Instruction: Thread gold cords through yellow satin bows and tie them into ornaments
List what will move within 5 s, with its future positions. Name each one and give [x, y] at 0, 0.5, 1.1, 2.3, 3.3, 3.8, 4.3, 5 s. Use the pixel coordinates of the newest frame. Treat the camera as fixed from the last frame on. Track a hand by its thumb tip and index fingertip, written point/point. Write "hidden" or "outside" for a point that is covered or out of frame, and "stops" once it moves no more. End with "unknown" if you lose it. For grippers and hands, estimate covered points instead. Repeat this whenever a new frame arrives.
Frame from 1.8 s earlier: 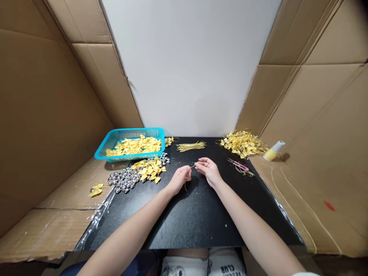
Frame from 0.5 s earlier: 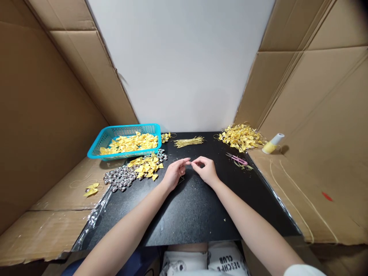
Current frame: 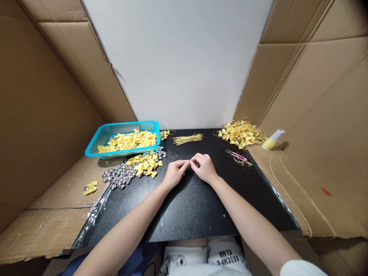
left hand: [143, 165]/[145, 165] [142, 166]/[143, 172] [137, 166]/[138, 170] [138, 168]/[133, 173] [139, 168]/[136, 171] [140, 167]/[137, 172] [142, 165]/[141, 170] [143, 164]/[145, 163]

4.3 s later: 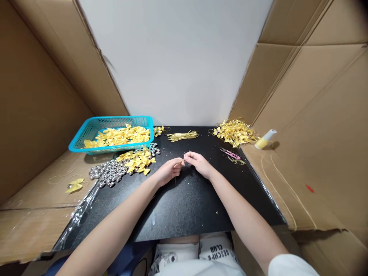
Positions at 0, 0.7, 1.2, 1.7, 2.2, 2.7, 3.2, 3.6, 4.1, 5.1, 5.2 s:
left hand: [136, 162]/[135, 168] [137, 161]/[139, 160] [136, 161]/[138, 162] [136, 161]/[137, 160] [135, 163]/[131, 162] [133, 163]/[131, 160] [136, 165]/[134, 163] stops
right hand: [136, 159]/[138, 162] [138, 156]/[139, 158] [137, 157]/[139, 160] [139, 155]/[140, 157] [138, 155]/[140, 158] [141, 156]/[142, 155] [134, 161]/[139, 158] [135, 161]/[141, 158] stops

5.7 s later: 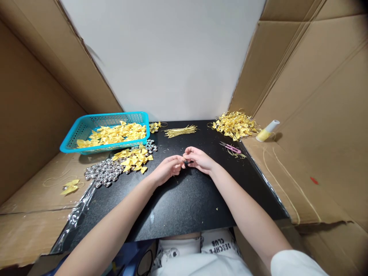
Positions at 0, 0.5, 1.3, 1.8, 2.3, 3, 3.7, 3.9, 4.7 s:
gold cord: [184, 159] [183, 158] [181, 157] [182, 157] [181, 156] [182, 158] [184, 157] [182, 159] [177, 169]
left hand: [137, 163]/[137, 164] [137, 160]/[134, 164] [136, 159]/[133, 163] [136, 160]/[135, 163] [135, 159]/[135, 164] [136, 159]/[133, 163] [136, 160]/[132, 163] [135, 159]/[132, 163] [134, 157]/[137, 154]
right hand: [136, 159]/[139, 155] [139, 154]/[137, 152] [135, 157]/[135, 159] [134, 157]/[135, 159] [134, 163]/[132, 154] [137, 158]/[133, 157] [144, 154]/[140, 147] [138, 160]/[135, 156] [135, 159]/[133, 160]

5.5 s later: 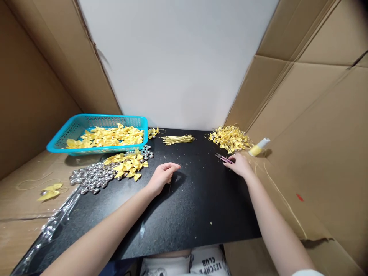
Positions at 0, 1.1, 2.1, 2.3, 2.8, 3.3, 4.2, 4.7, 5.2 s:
pink thread snips: [225, 159] [186, 160] [179, 164] [178, 165] [178, 165] [178, 165] [178, 165] [177, 165] [189, 158]
gold cord: [170, 185] [167, 179] [177, 162] [177, 162] [178, 163] [178, 164] [178, 163] [177, 164] [167, 157]
left hand: [133, 168]/[131, 171] [134, 169]/[133, 172] [138, 171]/[136, 176] [139, 172]/[137, 177] [139, 172]/[136, 177] [139, 172]/[137, 178] [139, 172]/[137, 178] [139, 172]/[137, 178] [130, 151]/[133, 141]
right hand: [178, 164]/[180, 162] [151, 169]/[148, 170] [147, 177]/[145, 179] [147, 177]/[145, 179] [147, 177]/[146, 180] [147, 177]/[147, 181] [147, 177]/[147, 181] [147, 177]/[146, 181] [156, 169]/[153, 171]

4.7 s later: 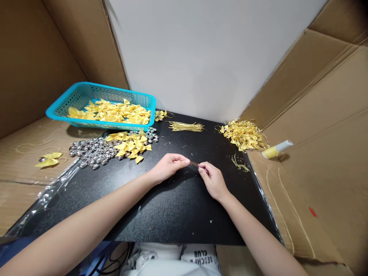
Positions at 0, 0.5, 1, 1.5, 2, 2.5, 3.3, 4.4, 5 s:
pink thread snips: [197, 165] [212, 159] [178, 196] [232, 181] [310, 200] [282, 186] [250, 170] stops
gold cord: [190, 162] [182, 152] [180, 133] hidden hidden hidden [208, 204] [233, 188] [210, 181]
left hand: [145, 164]/[141, 169] [140, 138]/[143, 128] [127, 98]/[130, 108] [80, 109]/[84, 117] [82, 131]/[84, 137] [118, 133]/[122, 141] [150, 141]/[150, 152] [98, 193]/[95, 195] [90, 168]/[92, 165]
right hand: [152, 170]/[150, 173] [163, 163]/[159, 164] [119, 171]/[101, 191] [153, 161]/[143, 164] [192, 157]/[194, 152] [208, 159]/[213, 157] [127, 175]/[114, 179] [204, 170]/[199, 167] [169, 168]/[171, 182]

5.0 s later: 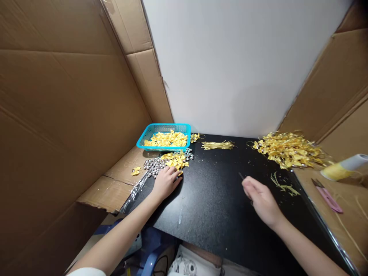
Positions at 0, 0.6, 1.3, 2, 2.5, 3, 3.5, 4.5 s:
thin metal needle: [241, 176] [240, 187] [238, 198] [230, 193] [231, 191] hidden hidden hidden
yellow satin bow: [179, 172] [190, 188] [231, 193] [222, 192] [225, 195] [229, 199] stops
left hand: [133, 179]/[134, 177] [143, 188]/[141, 185] [185, 184]/[179, 184] [179, 185]/[175, 178] [185, 192]/[183, 185] [186, 194]/[179, 192] [187, 196]/[178, 195] [184, 196]/[180, 196]
right hand: [198, 183]/[203, 198] [183, 195]/[193, 208] [188, 192]/[198, 206] [189, 193]/[192, 208] [190, 192]/[190, 205] [191, 201]/[204, 215] stops

